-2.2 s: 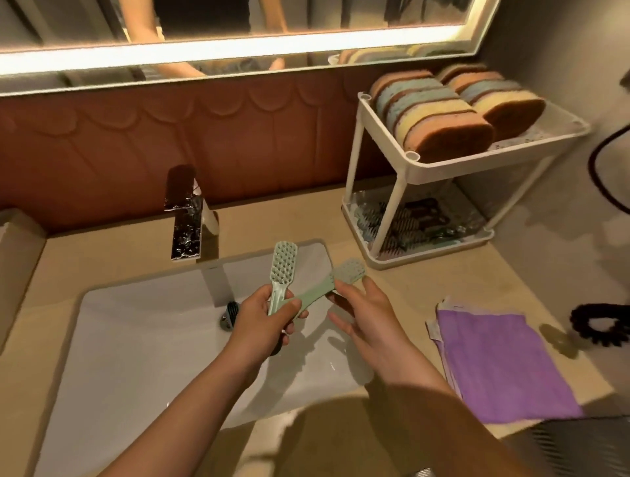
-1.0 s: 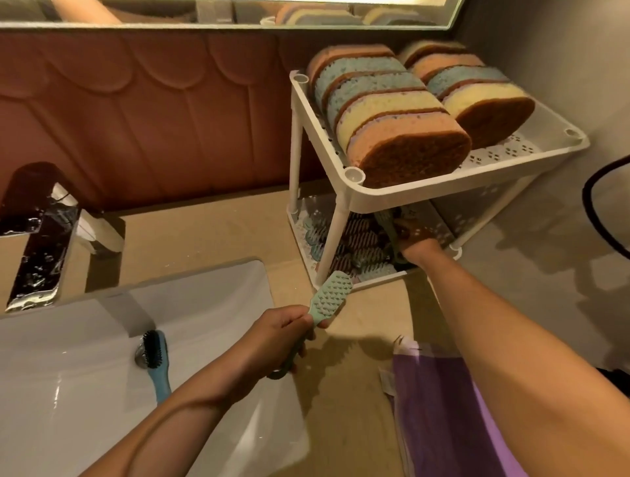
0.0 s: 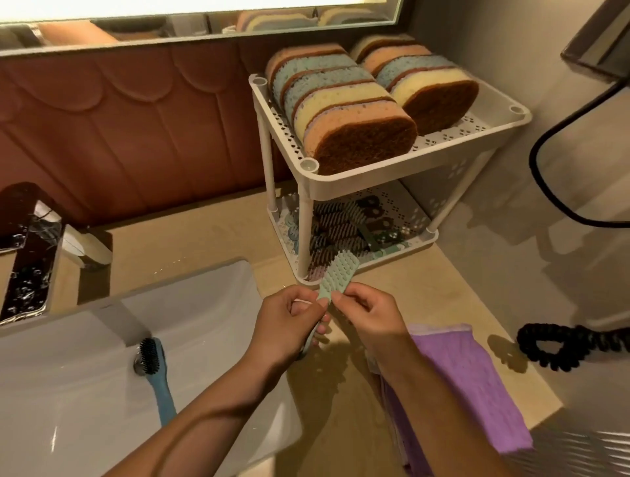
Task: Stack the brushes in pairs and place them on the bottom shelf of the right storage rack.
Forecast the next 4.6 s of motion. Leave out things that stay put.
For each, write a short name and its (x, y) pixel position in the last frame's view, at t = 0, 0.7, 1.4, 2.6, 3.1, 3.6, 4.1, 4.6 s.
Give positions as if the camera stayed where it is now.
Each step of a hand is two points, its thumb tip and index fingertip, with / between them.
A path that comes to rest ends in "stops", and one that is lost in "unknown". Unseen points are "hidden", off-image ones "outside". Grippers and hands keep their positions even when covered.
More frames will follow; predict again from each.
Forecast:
light green brush: (326, 296) (380, 251) (374, 224) hidden hidden hidden hidden hidden
blue brush with black bristles: (159, 382) (159, 382) (159, 382) (159, 382) (159, 382) (146, 396) (134, 399) (115, 394)
left hand: (327, 296)/(327, 302) (341, 288)/(339, 299) (306, 243)/(307, 237) (119, 443)/(118, 453) (118, 443)/(124, 439) (135, 441)/(130, 435) (124, 432)/(132, 421) (82, 456)/(106, 430)
right hand: (330, 295)/(333, 310) (376, 257)/(376, 247) (376, 226)/(375, 215) (168, 403)/(171, 396) (159, 409)/(169, 396) (155, 425)/(159, 418) (129, 424)/(132, 430) (105, 413)/(117, 394)

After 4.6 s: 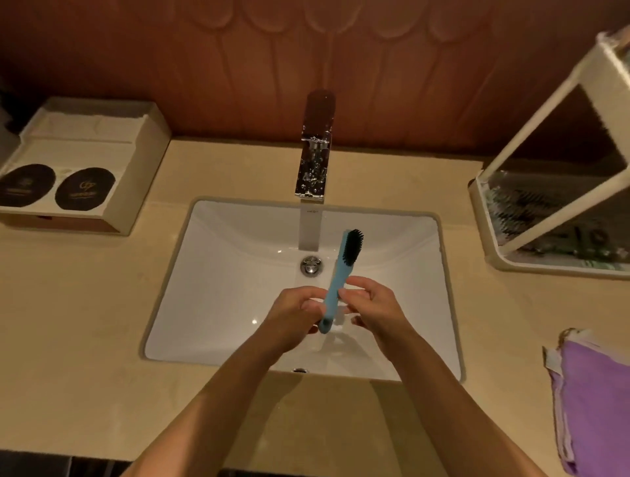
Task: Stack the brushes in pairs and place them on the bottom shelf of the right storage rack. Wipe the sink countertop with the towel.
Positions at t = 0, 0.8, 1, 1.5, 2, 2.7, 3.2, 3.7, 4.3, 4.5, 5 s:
blue brush with black bristles: (340, 278) (473, 284) (505, 295) (567, 284) (614, 240) (598, 238) (603, 234) stops
purple towel: (596, 408) (596, 408) (596, 408) (596, 408) (596, 408) (596, 408) (596, 408) (601, 430) (602, 371) (603, 355) (602, 339)
left hand: (319, 309)/(334, 300) (478, 323)/(480, 302) (513, 334)/(511, 312) (566, 294)/(566, 278) (574, 221)/(567, 210) (572, 223)/(563, 218) (557, 305)/(551, 301) (613, 409)/(620, 370) (619, 359)/(590, 323) (624, 343)/(599, 310) (601, 332)/(583, 300)
right hand: (339, 288)/(339, 279) (467, 291)/(464, 278) (500, 302)/(493, 290) (572, 285)/(562, 280) (621, 239)/(615, 245) (599, 243)/(606, 240) (618, 350)/(617, 326) outside outside outside (621, 290)/outside

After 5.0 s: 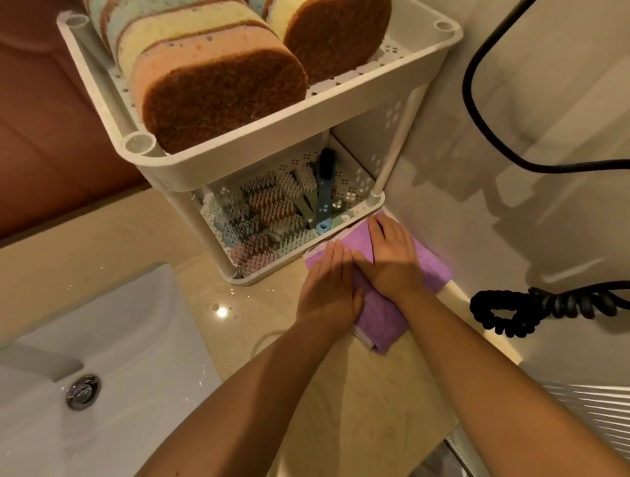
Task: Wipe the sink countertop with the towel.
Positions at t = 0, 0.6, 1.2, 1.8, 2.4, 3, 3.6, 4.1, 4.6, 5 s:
purple towel: (376, 281) (302, 335) (247, 415) outside outside outside outside outside outside outside
left hand: (355, 291)/(339, 262) (280, 341)/(263, 309) (237, 430)/(211, 357) outside/(244, 464) outside outside outside outside outside outside
right hand: (349, 243)/(374, 228) (280, 294)/(303, 269) (214, 364)/(236, 305) (268, 443)/(301, 388) outside outside outside outside outside outside

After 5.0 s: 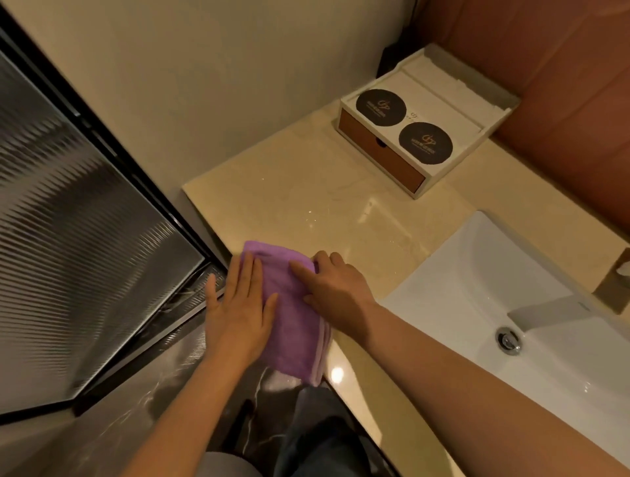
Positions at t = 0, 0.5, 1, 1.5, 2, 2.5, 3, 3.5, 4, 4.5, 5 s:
purple towel: (283, 310) (236, 237) (270, 181) (314, 187) (376, 242) (342, 288) (312, 300) (381, 271) (446, 234) (488, 189) (517, 206)
left hand: (276, 289)/(251, 257) (241, 200)/(229, 183) (292, 154)/(285, 132) (347, 170)/(351, 146) (415, 236)/(424, 209) (379, 272)/(368, 254) (337, 286)/(329, 251) (413, 259)/(396, 230) (464, 232)/(441, 212) (501, 182)/(495, 152) (548, 197)/(548, 171)
right hand: (306, 291)/(293, 255) (255, 223)/(258, 192) (300, 174)/(309, 148) (341, 191)/(358, 176) (399, 257)/(419, 242) (376, 326)/(394, 289) (350, 305)/(362, 270) (420, 279)/(451, 264) (491, 237)/(512, 205) (531, 190)/(540, 166) (555, 210)/(566, 200)

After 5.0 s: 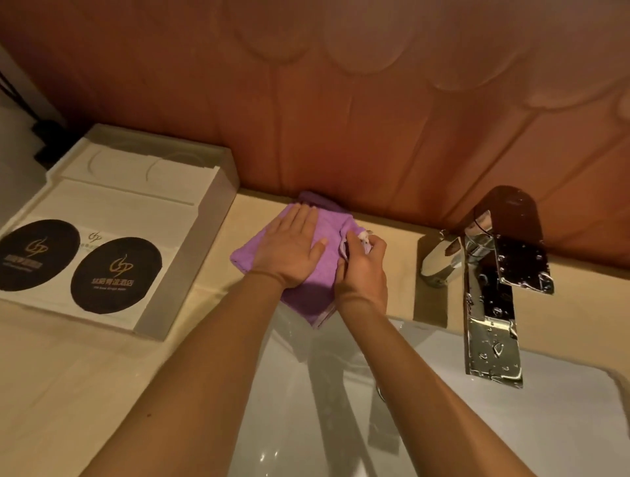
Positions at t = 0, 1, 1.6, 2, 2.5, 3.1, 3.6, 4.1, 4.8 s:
purple towel: (303, 259) (486, 358) (533, 340) (525, 333) (533, 299) (591, 321) (620, 368) outside outside
left hand: (324, 234)/(312, 202) (472, 357)/(447, 308) (515, 348)/(482, 323) (512, 353)/(484, 332) (526, 277)/(497, 243) (596, 302)/(558, 265) (597, 396)/(565, 370) (623, 442)/(590, 413) outside
right hand: (336, 247)/(343, 227) (539, 364)/(527, 328) outside (554, 329)/(554, 297) (545, 283)/(533, 251) (604, 315)/(611, 283) (615, 363)/outside outside outside

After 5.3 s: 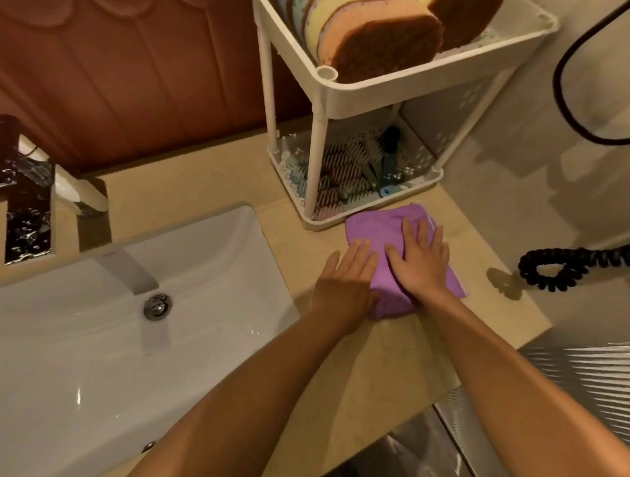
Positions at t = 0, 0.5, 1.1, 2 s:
purple towel: (399, 261) (328, 296) (408, 321) (443, 294)
left hand: (371, 306)/(363, 273) (314, 329)/(294, 309) (411, 354)/(382, 288) (362, 329)/(354, 279)
right hand: (390, 241)/(409, 216) (314, 289)/(318, 260) (392, 304)/(398, 274) (397, 295)/(406, 262)

